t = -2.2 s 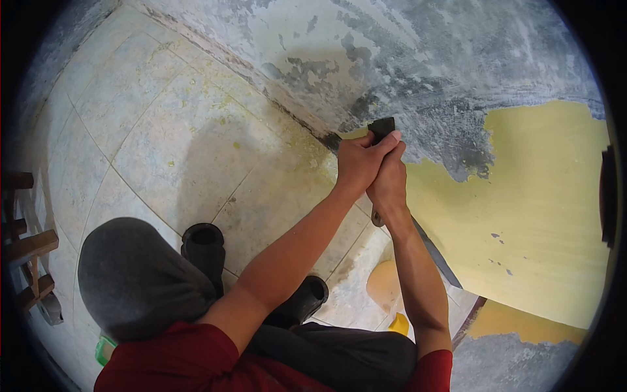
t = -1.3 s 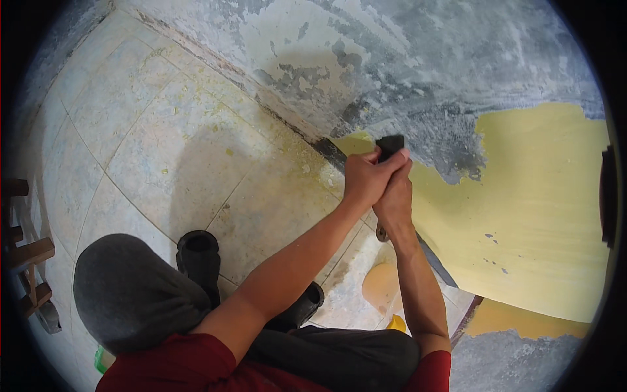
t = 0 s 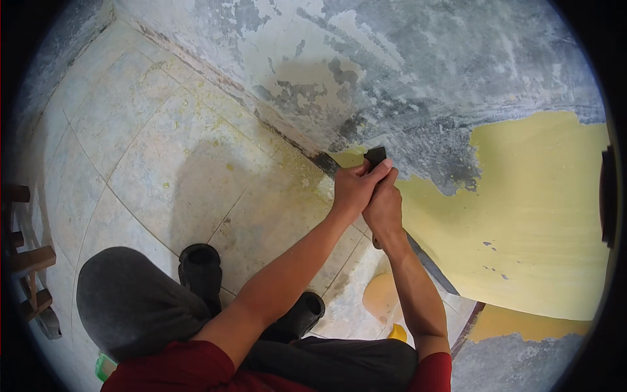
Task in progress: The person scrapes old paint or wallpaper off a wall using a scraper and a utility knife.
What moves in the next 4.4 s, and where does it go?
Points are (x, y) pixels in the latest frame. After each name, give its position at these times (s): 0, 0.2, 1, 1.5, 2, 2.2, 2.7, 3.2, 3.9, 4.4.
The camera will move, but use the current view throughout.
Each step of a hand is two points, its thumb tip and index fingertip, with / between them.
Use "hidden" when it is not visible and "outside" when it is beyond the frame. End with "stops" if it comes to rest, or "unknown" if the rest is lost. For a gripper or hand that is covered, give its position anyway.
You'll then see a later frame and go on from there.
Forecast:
right hand: (364, 179)/(379, 175) (366, 184)/(382, 174) (376, 190)/(388, 180) (362, 183)/(381, 174) (362, 186)/(377, 181) (362, 183)/(379, 178) (357, 182)/(377, 174) stops

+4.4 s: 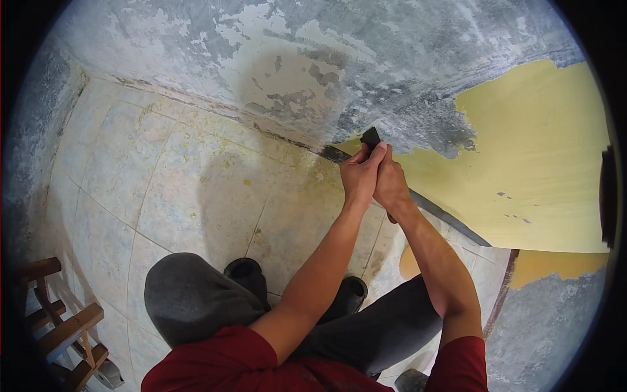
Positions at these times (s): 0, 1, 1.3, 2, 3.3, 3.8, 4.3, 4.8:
left hand: (381, 144)/(382, 148) (387, 150)/(388, 156) (379, 150)/(381, 155) (385, 148)/(385, 151) (383, 148)/(384, 153) (390, 150)/(389, 156) (388, 146)/(389, 153) (392, 153)/(393, 154)
right hand: (365, 165)/(381, 154) (370, 168)/(385, 158) (366, 167)/(379, 161) (370, 167)/(383, 158) (367, 167)/(381, 159) (374, 167)/(388, 156) (375, 166)/(388, 154) (382, 169)/(392, 161)

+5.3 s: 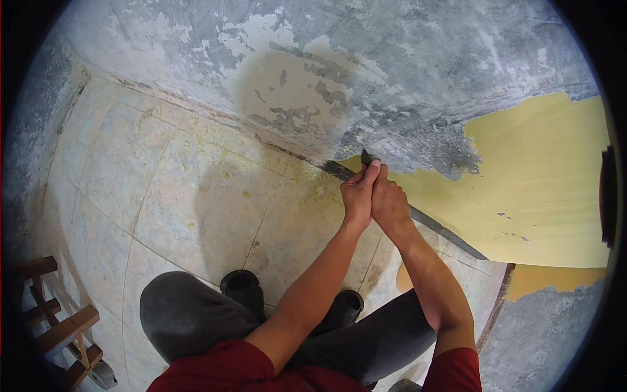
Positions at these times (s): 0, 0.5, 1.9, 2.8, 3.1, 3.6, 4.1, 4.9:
metal scraper with wooden handle: (375, 186) (384, 191) (380, 187) (395, 195) (393, 193) (391, 192) (390, 203) (406, 201)
left hand: (376, 165)/(379, 166) (386, 171)/(390, 173) (377, 164)/(381, 170) (394, 169)/(398, 175) (395, 173)/(395, 171) (393, 170)/(396, 178) (368, 182)/(389, 183) (391, 182)/(386, 174)
right hand: (374, 180)/(380, 179) (377, 186)/(386, 186) (374, 179)/(382, 178) (395, 193)/(389, 181) (388, 193)/(387, 180) (388, 186)/(386, 175) (391, 200)/(398, 185) (400, 203)/(405, 196)

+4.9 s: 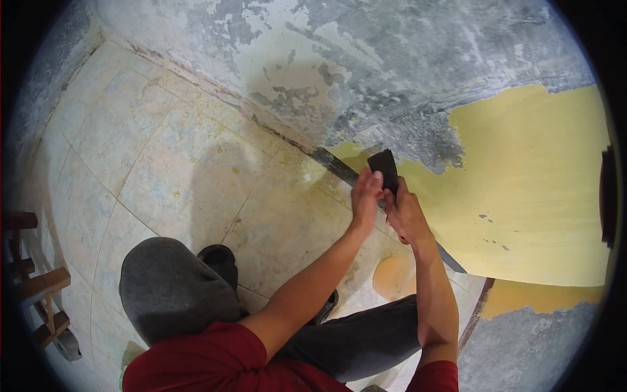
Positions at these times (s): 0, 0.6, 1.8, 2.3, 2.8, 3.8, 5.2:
metal scraper with wooden handle: (391, 192) (378, 178) (372, 177) (370, 176) (378, 181) (378, 180) (372, 170)
left hand: (378, 171)/(374, 165) (381, 158)/(383, 162) (372, 156)/(377, 161) (367, 157)/(373, 163) (382, 165)/(381, 170) (385, 158)/(384, 163) (381, 152)/(379, 159)
right hand: (385, 193)/(390, 187) (372, 180)/(381, 174) (367, 175)/(377, 173) (362, 174)/(371, 174) (370, 184)/(380, 175) (368, 176)/(380, 167) (365, 171)/(377, 163)

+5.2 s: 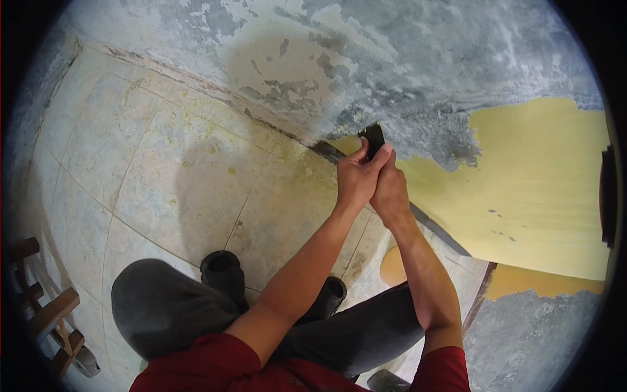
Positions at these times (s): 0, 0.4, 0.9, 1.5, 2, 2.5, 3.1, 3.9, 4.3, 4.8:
metal scraper with wooden handle: (378, 167) (387, 168) (386, 172) (401, 175) (393, 177) (393, 181) (383, 175) (377, 173) (376, 177) (400, 198)
left hand: (388, 148)/(386, 154) (398, 151)/(396, 156) (395, 150)/(391, 153) (411, 156)/(402, 156) (403, 163)/(402, 165) (398, 161)/(397, 166) (388, 157)/(389, 158) (378, 153)/(380, 151) (376, 156)/(379, 153) (391, 169)/(386, 169)
right hand: (371, 168)/(383, 157) (379, 171)/(392, 158) (378, 167)/(389, 155) (393, 173)/(403, 158) (388, 178)/(397, 169) (382, 177)/(392, 167) (375, 172)/(384, 166) (370, 169)/(379, 163) (371, 169)/(378, 168) (395, 194)/(395, 186)

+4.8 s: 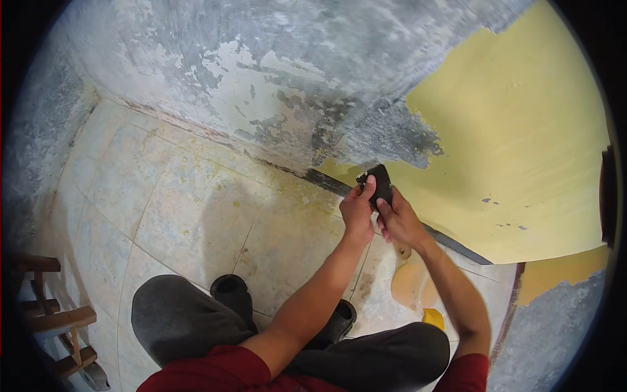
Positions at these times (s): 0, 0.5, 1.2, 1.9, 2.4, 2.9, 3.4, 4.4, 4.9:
metal scraper with wooden handle: (386, 206) (345, 239) (362, 208) (374, 191) (382, 199) (379, 195) (383, 195) (375, 200) (376, 198)
left hand: (371, 180)/(370, 182) (335, 196)/(332, 186) (355, 187)/(362, 192) (366, 178)/(381, 179) (365, 178)/(380, 178) (378, 173)/(377, 169) (376, 176)/(377, 171) (364, 177)/(376, 177) (365, 175)/(381, 183)
right hand: (379, 202)/(379, 195) (343, 229)/(340, 227) (361, 200)/(366, 195) (365, 181)/(373, 176) (381, 203)/(376, 180) (379, 195)/(370, 192) (379, 192)/(370, 184) (377, 195)/(368, 187) (376, 189)/(366, 180)

